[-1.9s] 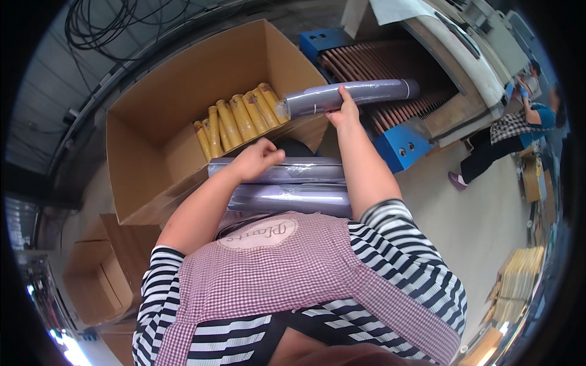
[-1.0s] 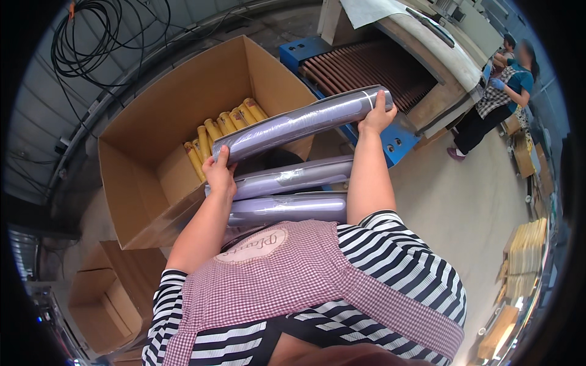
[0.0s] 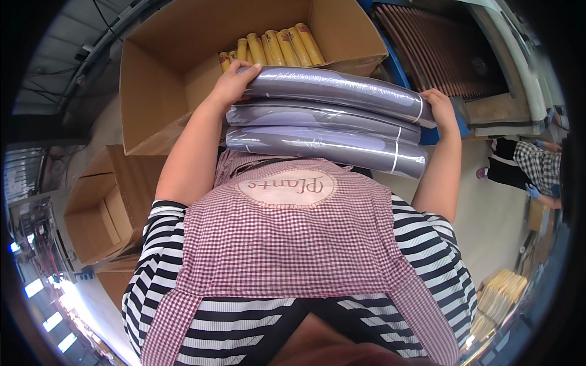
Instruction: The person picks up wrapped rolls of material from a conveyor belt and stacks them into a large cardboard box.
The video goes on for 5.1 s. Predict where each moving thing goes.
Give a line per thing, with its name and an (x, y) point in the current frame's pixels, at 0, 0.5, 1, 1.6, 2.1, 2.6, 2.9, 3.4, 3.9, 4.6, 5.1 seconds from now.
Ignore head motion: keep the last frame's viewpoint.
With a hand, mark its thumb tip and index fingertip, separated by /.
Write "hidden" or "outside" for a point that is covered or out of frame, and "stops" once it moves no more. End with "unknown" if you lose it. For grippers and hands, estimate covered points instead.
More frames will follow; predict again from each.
bundle of wrapped purple rolls: (322, 134) (322, 134) (322, 134) (322, 134) (322, 134) (322, 134) (322, 134) (322, 134) (322, 134) (322, 134) (400, 105)
wrapped purple roll: (339, 89) (331, 83) (341, 78) (359, 75) (351, 67) (309, 66) (309, 66) (359, 70) (370, 66) (375, 67) (399, 66)
wrapped purple roll: (485, 66) (485, 66) (485, 66) (462, 56) outside (487, 27) (497, 32) hidden (545, 87) hidden hidden
left hand: (258, 66)/(254, 69) (260, 70)/(246, 75) (342, 89)/(337, 61) (368, 87)/(366, 60) (377, 72)/(365, 51) (374, 64)/(367, 45) (384, 62)/(379, 39) (384, 67)/(382, 44) (387, 70)/(389, 47) (387, 68)/(383, 47) (418, 65)/(409, 49)
right hand: (428, 96)/(421, 94) (354, 105)/(360, 73) (346, 88)/(348, 67) (446, 44)/(471, 73) (459, 14)/(445, 6) (426, 48)/(427, 38) (426, 46)/(426, 38) (455, 49)/(467, 45) (495, 84)/(499, 76) (402, 151)/(401, 132) (474, 116)/(454, 96)

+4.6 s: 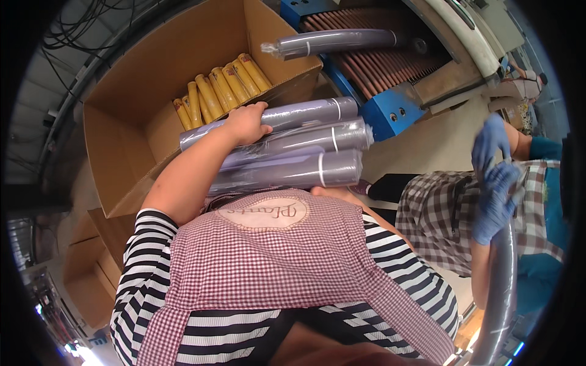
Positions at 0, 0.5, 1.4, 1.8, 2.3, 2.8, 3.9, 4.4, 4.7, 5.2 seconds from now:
bundle of wrapped purple rolls: (288, 157) (306, 139) (306, 141) (306, 141) (306, 141) (306, 141) (290, 145) (306, 153) (338, 180) (383, 181)
wrapped purple roll: (273, 118) (294, 110) (278, 115) (278, 118) (281, 119) (280, 133) (309, 173) (323, 183) (333, 204) (370, 220)
wrapped purple roll: hidden hidden (386, 47) (379, 53) (264, 62) (276, 100) (333, 126) (355, 144) (383, 172) (438, 160)
left hand: (269, 129)/(266, 107) (297, 114)/(292, 97) (292, 120)/(277, 107) (289, 121)/(273, 107) (294, 124)/(284, 106) (281, 144)/(287, 131) (342, 206)/(366, 177) (365, 221)/(382, 208) (219, 142)/(247, 127) (287, 103)/(342, 115)
right hand: (303, 191)/(306, 170) (353, 150)/(340, 130) (385, 54)/(386, 38) (379, 49)/(372, 37) (285, 72)/(254, 46) (256, 84)/(255, 106) (327, 101)/(327, 125) (365, 124)/(366, 138) (393, 147)/(394, 155) (442, 118)/(422, 121)

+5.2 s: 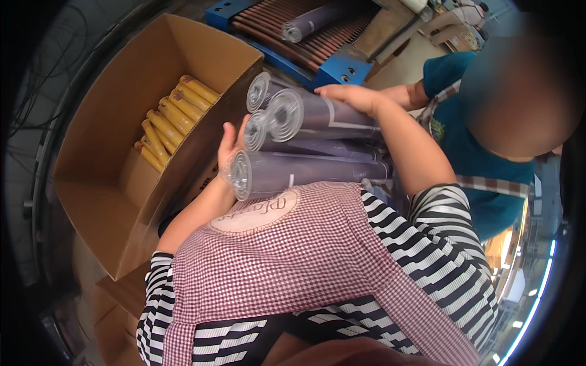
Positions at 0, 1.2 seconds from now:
bundle of wrapped purple rolls: (307, 144) (445, 167)
wrapped purple roll: (307, 171) (456, 202)
wrapped purple roll: (330, 117) (473, 159)
wrapped purple roll: (313, 20) (253, 43)
left hand: (226, 123)/(259, 117) (228, 76)/(223, 58)
right hand: (324, 90)/(317, 96) (521, 224)/(528, 207)

